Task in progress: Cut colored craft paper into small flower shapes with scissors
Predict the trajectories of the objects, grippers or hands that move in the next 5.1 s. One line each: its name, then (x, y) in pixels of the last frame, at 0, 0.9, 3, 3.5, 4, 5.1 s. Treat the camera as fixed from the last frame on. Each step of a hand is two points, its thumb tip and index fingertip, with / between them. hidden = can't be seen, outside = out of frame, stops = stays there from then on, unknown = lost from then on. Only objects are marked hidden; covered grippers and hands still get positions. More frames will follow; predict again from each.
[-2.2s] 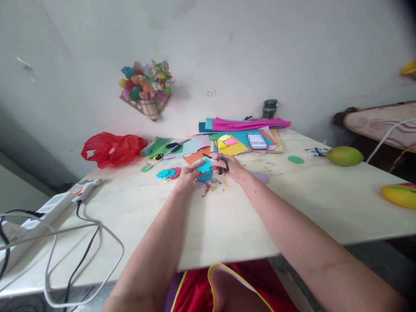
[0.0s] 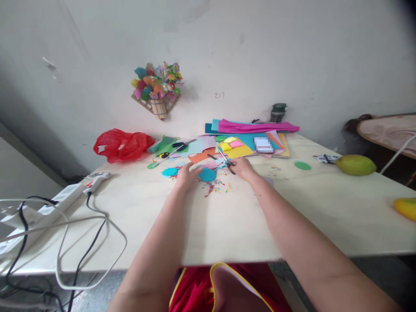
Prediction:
lavender paper circle: hidden hidden (240, 162) (240, 162) hidden (232, 160)
left hand: (200, 168)/(195, 163) (211, 174)/(206, 164) (209, 164)/(206, 168) (206, 163)/(202, 166) (207, 163)/(204, 167) (207, 163)/(206, 166)
right hand: (225, 167)/(226, 167) (228, 166)/(228, 163) (211, 164)/(211, 164) (243, 153)/(241, 151) (240, 162)/(236, 160) (231, 154)/(232, 150)

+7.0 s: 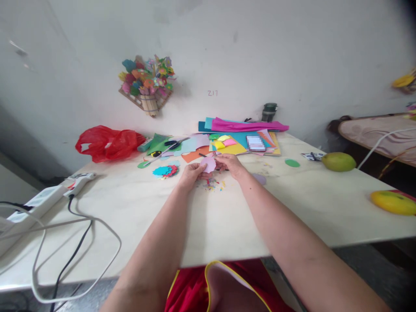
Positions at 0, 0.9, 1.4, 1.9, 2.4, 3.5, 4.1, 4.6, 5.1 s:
left hand: (209, 165)/(206, 168) (208, 164)/(206, 169) (206, 162)/(205, 168) (207, 163)/(205, 168) (195, 155)/(205, 166) (209, 166)/(205, 169) stops

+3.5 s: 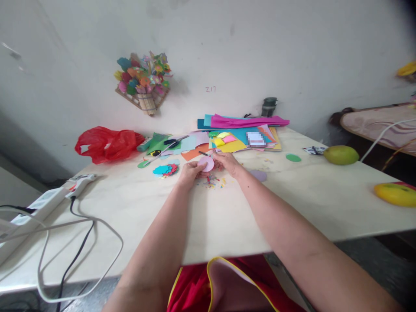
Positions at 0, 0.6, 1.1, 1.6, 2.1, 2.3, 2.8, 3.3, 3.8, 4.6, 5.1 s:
left hand: (209, 164)/(205, 167) (208, 163)/(206, 166) (208, 162)/(205, 165) (208, 163)/(205, 166) (209, 163)/(205, 166) (209, 163)/(206, 166) (208, 162)/(206, 166) (207, 162)/(206, 165) (207, 162)/(206, 165) (206, 160)/(206, 164) (187, 152)/(204, 161)

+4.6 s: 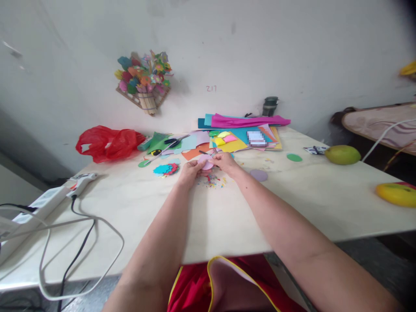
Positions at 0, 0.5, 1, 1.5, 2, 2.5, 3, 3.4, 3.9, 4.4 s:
left hand: (206, 159)/(207, 164) (188, 152)/(204, 161) (209, 164)/(207, 164) (210, 164)/(207, 165) (210, 165)/(207, 165) (211, 165)/(208, 165) (212, 166)/(208, 166) (212, 166)/(208, 166) (209, 164)/(206, 163) (208, 163)/(205, 162)
right hand: (207, 160)/(213, 164) (208, 159)/(213, 163) (208, 161)/(214, 164) (209, 161)/(215, 164) (209, 161)/(215, 164) (210, 152)/(212, 162) (207, 158)/(213, 164) stops

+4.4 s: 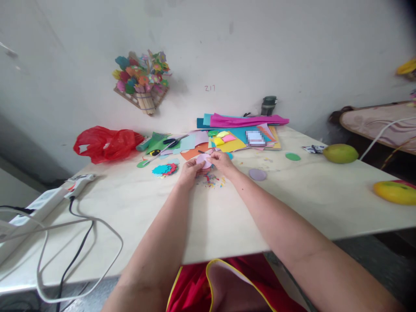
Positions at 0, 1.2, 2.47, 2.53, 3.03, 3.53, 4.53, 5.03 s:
black-handled scissors: hidden (217, 160) (206, 162) (205, 162) (202, 165) stops
lavender paper circle: (203, 160) (199, 157) (189, 153) stops
left hand: (207, 163)/(204, 162) (200, 158)/(198, 160) (190, 155)/(188, 155) stops
right hand: (207, 159)/(211, 162) (223, 164)/(221, 159) (196, 163)/(201, 169) (195, 164)/(200, 170) (191, 163)/(198, 171) stops

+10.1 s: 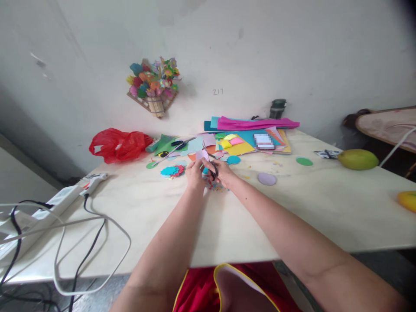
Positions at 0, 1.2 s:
black-handled scissors: (212, 165) (225, 153)
lavender paper circle: (202, 156) (211, 162)
left hand: (203, 160)/(201, 164) (212, 164)/(207, 165)
right hand: (201, 160)/(207, 168) (215, 155)/(219, 151)

